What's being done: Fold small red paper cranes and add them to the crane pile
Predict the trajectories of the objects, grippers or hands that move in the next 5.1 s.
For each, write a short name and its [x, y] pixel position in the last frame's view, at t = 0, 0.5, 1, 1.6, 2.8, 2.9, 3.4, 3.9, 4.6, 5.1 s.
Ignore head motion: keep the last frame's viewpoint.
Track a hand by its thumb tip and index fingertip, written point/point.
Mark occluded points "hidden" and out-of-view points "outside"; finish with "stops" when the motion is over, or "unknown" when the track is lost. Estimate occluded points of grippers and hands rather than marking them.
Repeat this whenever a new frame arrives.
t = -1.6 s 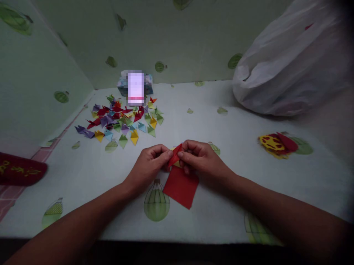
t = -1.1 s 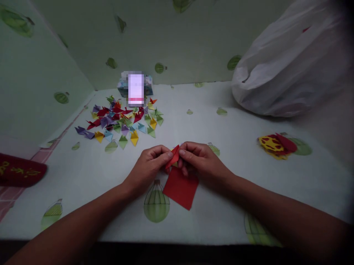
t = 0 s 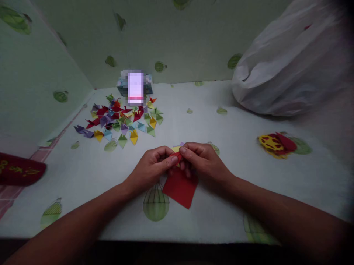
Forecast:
partly folded red paper crane: [177, 157] [177, 155] [176, 155] [172, 150] [177, 151] [176, 152] [174, 162] [170, 157] [175, 156] [175, 151]
left hand: [181, 157]/[179, 165] [178, 154]/[173, 163] [175, 151]/[172, 161] [173, 152]/[169, 142] [175, 152]/[174, 159] [175, 152]/[173, 160] [176, 152]/[172, 157] [171, 148]/[167, 156] [175, 152]/[173, 158] [172, 156]/[171, 153]
right hand: [178, 148]/[183, 164] [180, 143]/[184, 159] [176, 148]/[183, 161] [176, 152]/[182, 161] [177, 148]/[183, 157] [177, 149]/[183, 157] [173, 154]/[179, 163] [171, 157]/[178, 165] [174, 156]/[179, 162] [175, 156]/[181, 161]

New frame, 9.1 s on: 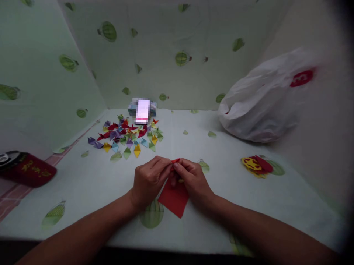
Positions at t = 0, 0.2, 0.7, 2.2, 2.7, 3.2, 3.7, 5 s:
partly folded red paper crane: [174, 162] [174, 162] [174, 161] [170, 166] [172, 165] [171, 161] [172, 167] [171, 174]
right hand: [172, 163]/[173, 173] [172, 163]/[172, 173] [172, 162]/[172, 173] [169, 165]/[170, 176] [173, 162]/[174, 167] [174, 161]/[175, 167] [171, 163]/[175, 170] [171, 165]/[173, 174]

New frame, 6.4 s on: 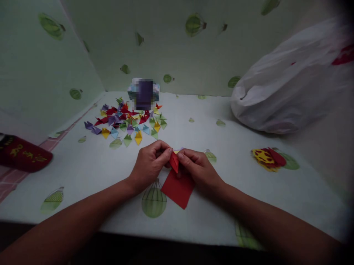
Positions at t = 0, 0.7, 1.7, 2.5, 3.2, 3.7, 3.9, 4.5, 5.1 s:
left hand: [174, 150]/[171, 157] [173, 149]/[171, 154] [173, 149]/[170, 154] [174, 152]/[173, 155] [176, 153]/[174, 156] [178, 155]/[175, 159] [178, 155]/[175, 159] [180, 159]/[173, 165] [176, 153]/[172, 162]
right hand: [176, 155]/[178, 170] [174, 156]/[178, 168] [175, 158]/[179, 167] [181, 150]/[182, 159] [179, 152]/[180, 160] [179, 154]/[181, 162] [179, 153]/[180, 162] [177, 155]/[182, 165] [178, 155]/[183, 163]

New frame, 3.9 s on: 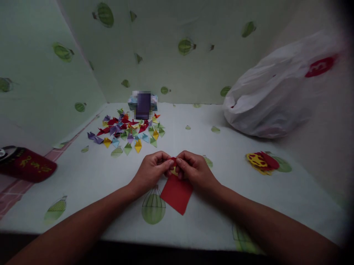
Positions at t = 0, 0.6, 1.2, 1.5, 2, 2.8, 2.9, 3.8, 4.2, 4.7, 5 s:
partly folded red paper crane: [174, 161] [173, 165] [173, 165] [174, 164] [175, 155] [182, 145] [180, 143] [173, 113] [173, 118] [174, 124] [174, 123]
left hand: [176, 161]/[172, 165] [178, 165]/[171, 171] [174, 160]/[170, 169] [173, 159]/[168, 168] [177, 171]/[188, 163] [192, 208]/[212, 192] [191, 209]/[210, 186] [197, 179]/[209, 153] [190, 161]/[199, 142] [185, 155]/[190, 138] [184, 153]/[189, 137]
right hand: [176, 159]/[178, 168] [174, 162]/[179, 170] [175, 161]/[180, 169] [175, 161]/[180, 169] [178, 154]/[179, 162] [185, 143]/[185, 152] [183, 141]/[184, 150] [175, 109]/[175, 118] [175, 114]/[175, 122] [175, 120]/[176, 127] [175, 120]/[177, 127]

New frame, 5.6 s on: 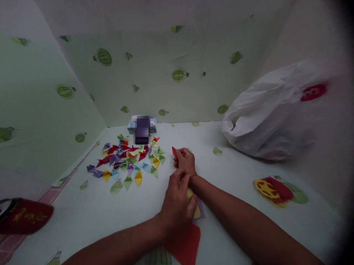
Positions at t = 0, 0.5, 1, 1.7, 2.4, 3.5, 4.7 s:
partly folded red paper crane: [174, 152] [174, 152] [173, 152] [173, 152] [173, 152] [174, 153] [166, 163]
left hand: [191, 194]/[192, 174] [190, 192]/[193, 175] [187, 186]/[189, 169] [187, 186]/[189, 171] [187, 187]/[189, 172] [188, 187]/[188, 168] [166, 158]/[166, 163]
right hand: [174, 149]/[177, 155] [175, 149]/[176, 155] [174, 149]/[176, 156] [174, 149]/[176, 155] [174, 148]/[176, 155] [174, 149]/[176, 155] [167, 162]/[170, 167]

